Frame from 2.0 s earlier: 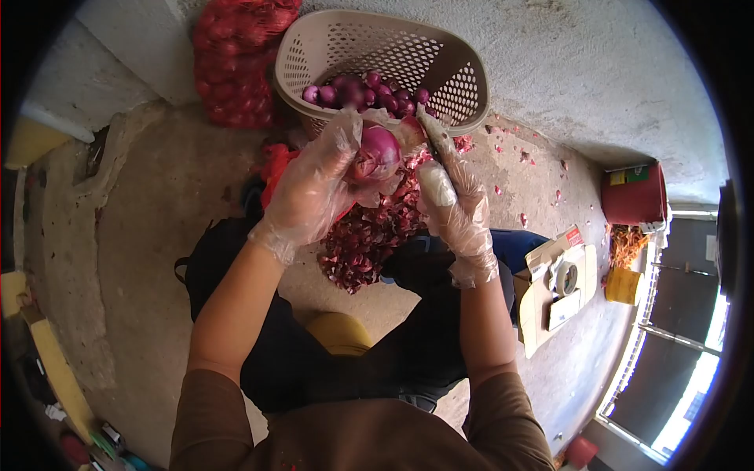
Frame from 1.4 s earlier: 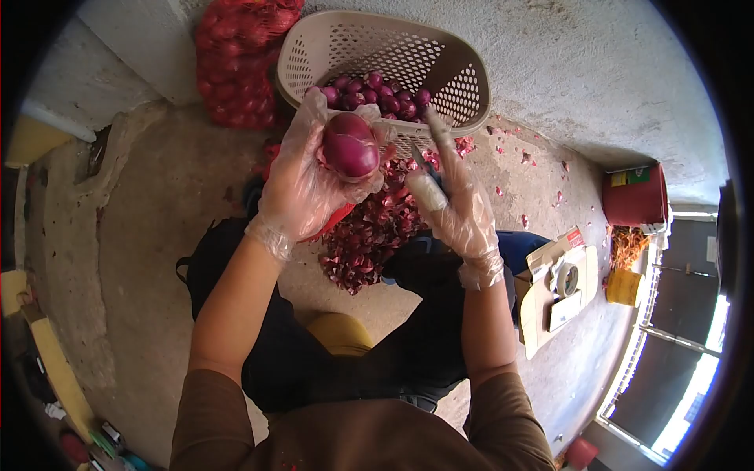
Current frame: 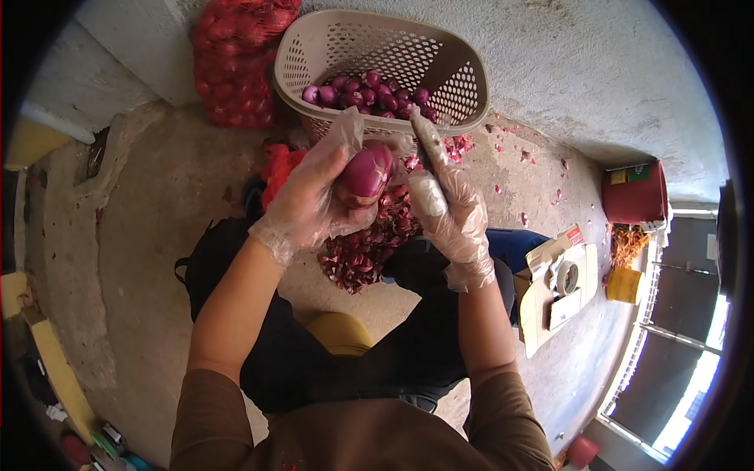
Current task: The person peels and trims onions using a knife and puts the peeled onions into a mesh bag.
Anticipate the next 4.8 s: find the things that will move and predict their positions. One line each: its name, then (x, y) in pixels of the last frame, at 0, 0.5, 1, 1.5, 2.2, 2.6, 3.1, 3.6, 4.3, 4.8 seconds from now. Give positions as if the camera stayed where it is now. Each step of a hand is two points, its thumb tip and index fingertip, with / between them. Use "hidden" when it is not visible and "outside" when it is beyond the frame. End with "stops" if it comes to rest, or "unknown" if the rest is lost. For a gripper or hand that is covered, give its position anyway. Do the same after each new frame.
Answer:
large red onion: (365, 172) (358, 161) (359, 162) (358, 160) (357, 160) (358, 160) (360, 162) (367, 166) (355, 150) (358, 159)
small paring knife: (424, 159) (392, 185) (399, 182) (393, 184) (391, 173) (398, 164) (403, 182) (424, 155) (451, 146) (389, 187)
left hand: (340, 131)/(380, 118) (373, 169)/(375, 126) (389, 204)/(375, 123) (391, 208)/(372, 124) (396, 204)/(374, 124) (389, 204)/(369, 122) (395, 210)/(371, 123) (399, 207)/(376, 123) (314, 123)/(366, 108) (333, 135)/(377, 117)
right hand: (406, 180)/(418, 119) (386, 209)/(402, 131) (392, 204)/(401, 133) (386, 209)/(402, 129) (386, 197)/(392, 135) (398, 184)/(403, 129) (391, 203)/(402, 128) (419, 168)/(418, 116) (433, 165)/(441, 113) (382, 213)/(412, 120)

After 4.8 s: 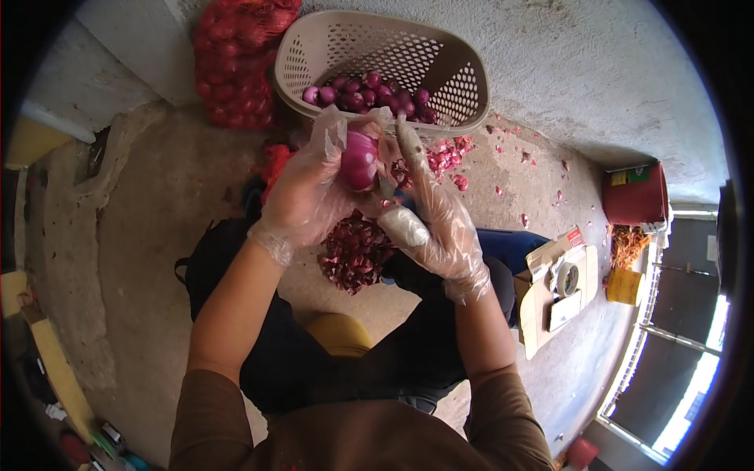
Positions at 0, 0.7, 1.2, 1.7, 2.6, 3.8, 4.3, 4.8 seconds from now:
large red onion: (357, 160) (364, 150) (369, 162) (367, 166) (363, 162) (371, 165) (376, 169) (368, 161)
small paring knife: (389, 188) (429, 159) (396, 187) (401, 177) (415, 195) (420, 160) (429, 148) (430, 186)
left hand: (332, 137)/(376, 118) (318, 115)/(372, 104) (346, 139)/(377, 119) (341, 142)/(379, 116) (332, 148)/(361, 112) (372, 198)/(391, 137) (393, 212)/(391, 137) (379, 204)/(383, 130)
right hand: (381, 215)/(412, 121) (416, 177)/(440, 116) (384, 211)/(410, 123) (387, 202)/(400, 126) (397, 211)/(426, 123) (406, 183)/(414, 129) (419, 164)/(422, 119) (419, 204)/(427, 125)

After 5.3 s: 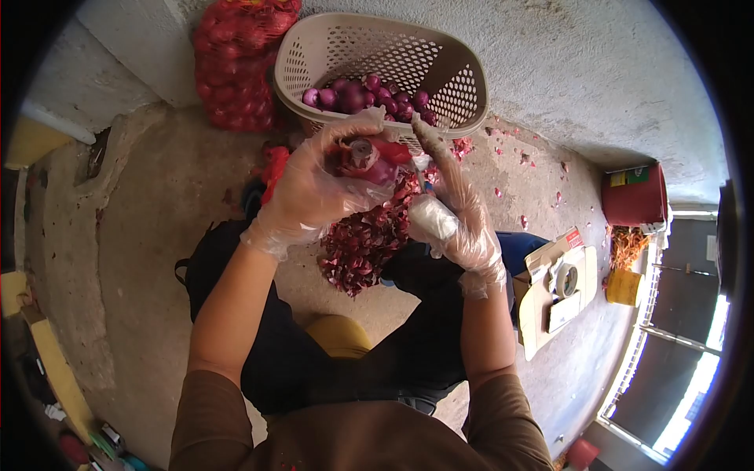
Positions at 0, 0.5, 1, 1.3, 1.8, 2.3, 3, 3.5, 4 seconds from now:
large red onion: (365, 165) (360, 166) (363, 163) (369, 167) (364, 148) (368, 157) (370, 156) (370, 157) (362, 147)
small paring knife: (423, 181) (408, 190) (425, 156) (431, 150) (417, 187) (413, 181) (414, 185) (410, 167) (421, 185)
left hand: (378, 198)/(378, 129) (374, 202)/(380, 128) (373, 199)/(379, 128) (373, 207)/(378, 133) (370, 181)/(357, 111) (381, 194)/(369, 115) (379, 193)/(368, 114) (385, 197)/(371, 116) (326, 134)/(373, 113)
right hand: (411, 210)/(420, 130) (397, 222)/(401, 147) (410, 174)/(413, 135) (415, 161)/(423, 121) (403, 205)/(418, 132) (393, 203)/(409, 129) (402, 207)/(419, 128) (401, 194)/(404, 136) (400, 197)/(432, 118)

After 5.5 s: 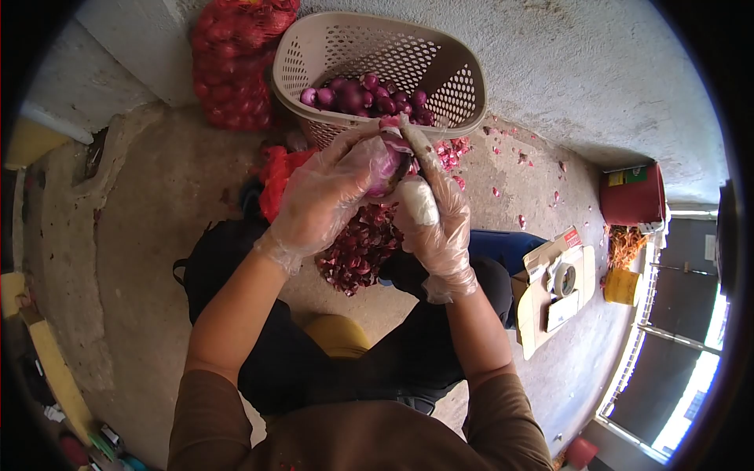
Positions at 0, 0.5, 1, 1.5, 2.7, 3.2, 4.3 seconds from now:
small paring knife: (412, 165) (412, 176) (412, 186) (409, 173) (418, 178) (394, 187) (395, 185)
left hand: (367, 170)/(384, 126) (400, 202)/(392, 129) (386, 193)/(395, 144) (379, 200)/(384, 137) (341, 141)/(372, 111) (338, 132)/(377, 119) (341, 139)/(368, 117)
right hand: (405, 186)/(407, 134) (430, 166)/(430, 132) (406, 202)/(410, 145) (406, 194)/(411, 140) (406, 189)/(428, 127) (379, 212)/(412, 127) (386, 209)/(409, 129)

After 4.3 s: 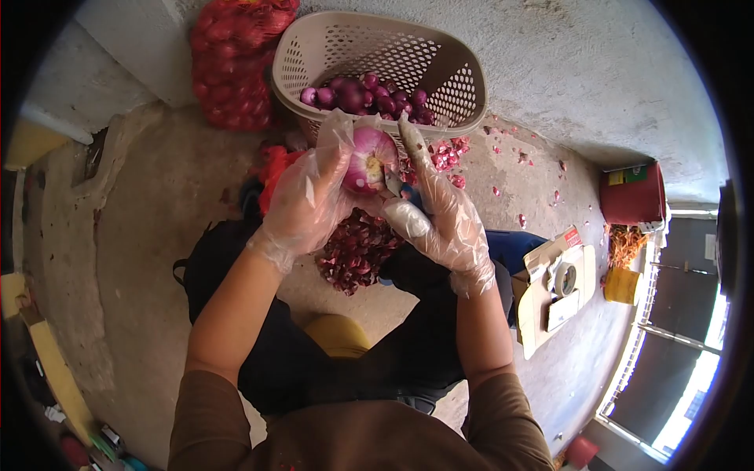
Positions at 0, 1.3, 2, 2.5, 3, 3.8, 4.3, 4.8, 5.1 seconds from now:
small paring knife: (396, 185) (441, 146) (410, 185) (403, 182) (398, 182) (405, 159) (401, 183) (403, 172) (404, 162)
left hand: (341, 138)/(368, 116) (350, 140)/(374, 105) (382, 185)/(367, 119) (378, 189)/(361, 122) (381, 195)/(361, 138) (382, 194)/(361, 139) (379, 193)/(355, 134) stops
right hand: (387, 209)/(409, 129) (428, 166)/(440, 117) (399, 202)/(413, 130) (393, 207)/(407, 135) (387, 207)/(403, 133) (398, 188)/(408, 134) (391, 210)/(408, 132) (393, 196)/(402, 135) (397, 188)/(402, 134)

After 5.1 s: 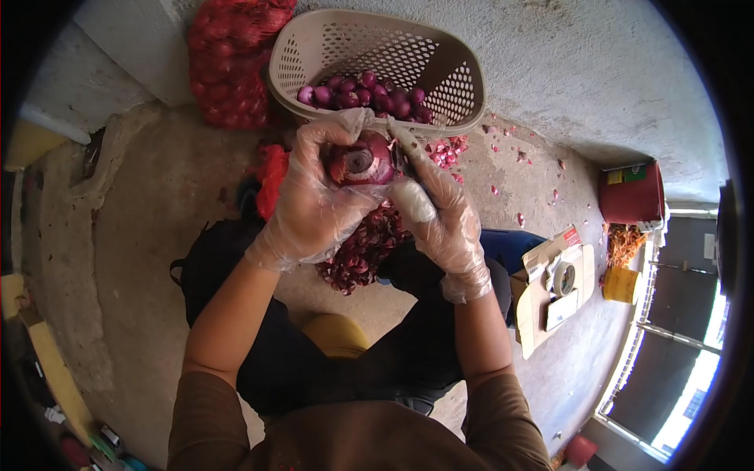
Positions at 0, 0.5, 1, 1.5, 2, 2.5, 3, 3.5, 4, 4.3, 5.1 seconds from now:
small paring knife: (401, 161) (397, 186) (402, 185) (400, 190) (402, 173) (409, 162) (428, 149) (400, 180) (406, 174) (399, 183) (410, 162)
left hand: (379, 193)/(352, 135) (383, 191)/(353, 128) (366, 195)/(367, 146) (356, 199)/(370, 148) (367, 203)/(368, 155) (377, 191)/(367, 126) (364, 159)/(359, 106) (356, 167)/(360, 112) (359, 163)/(365, 112) (353, 156)/(354, 106) (356, 165)/(361, 111)
right hand: (394, 187)/(399, 133) (387, 212)/(405, 128) (395, 210)/(399, 142) (394, 218)/(394, 149) (399, 197)/(398, 140) (404, 185)/(394, 141) (416, 174)/(420, 122) (386, 206)/(406, 128) (389, 199)/(419, 117) (385, 205)/(414, 119) (400, 180)/(406, 124)

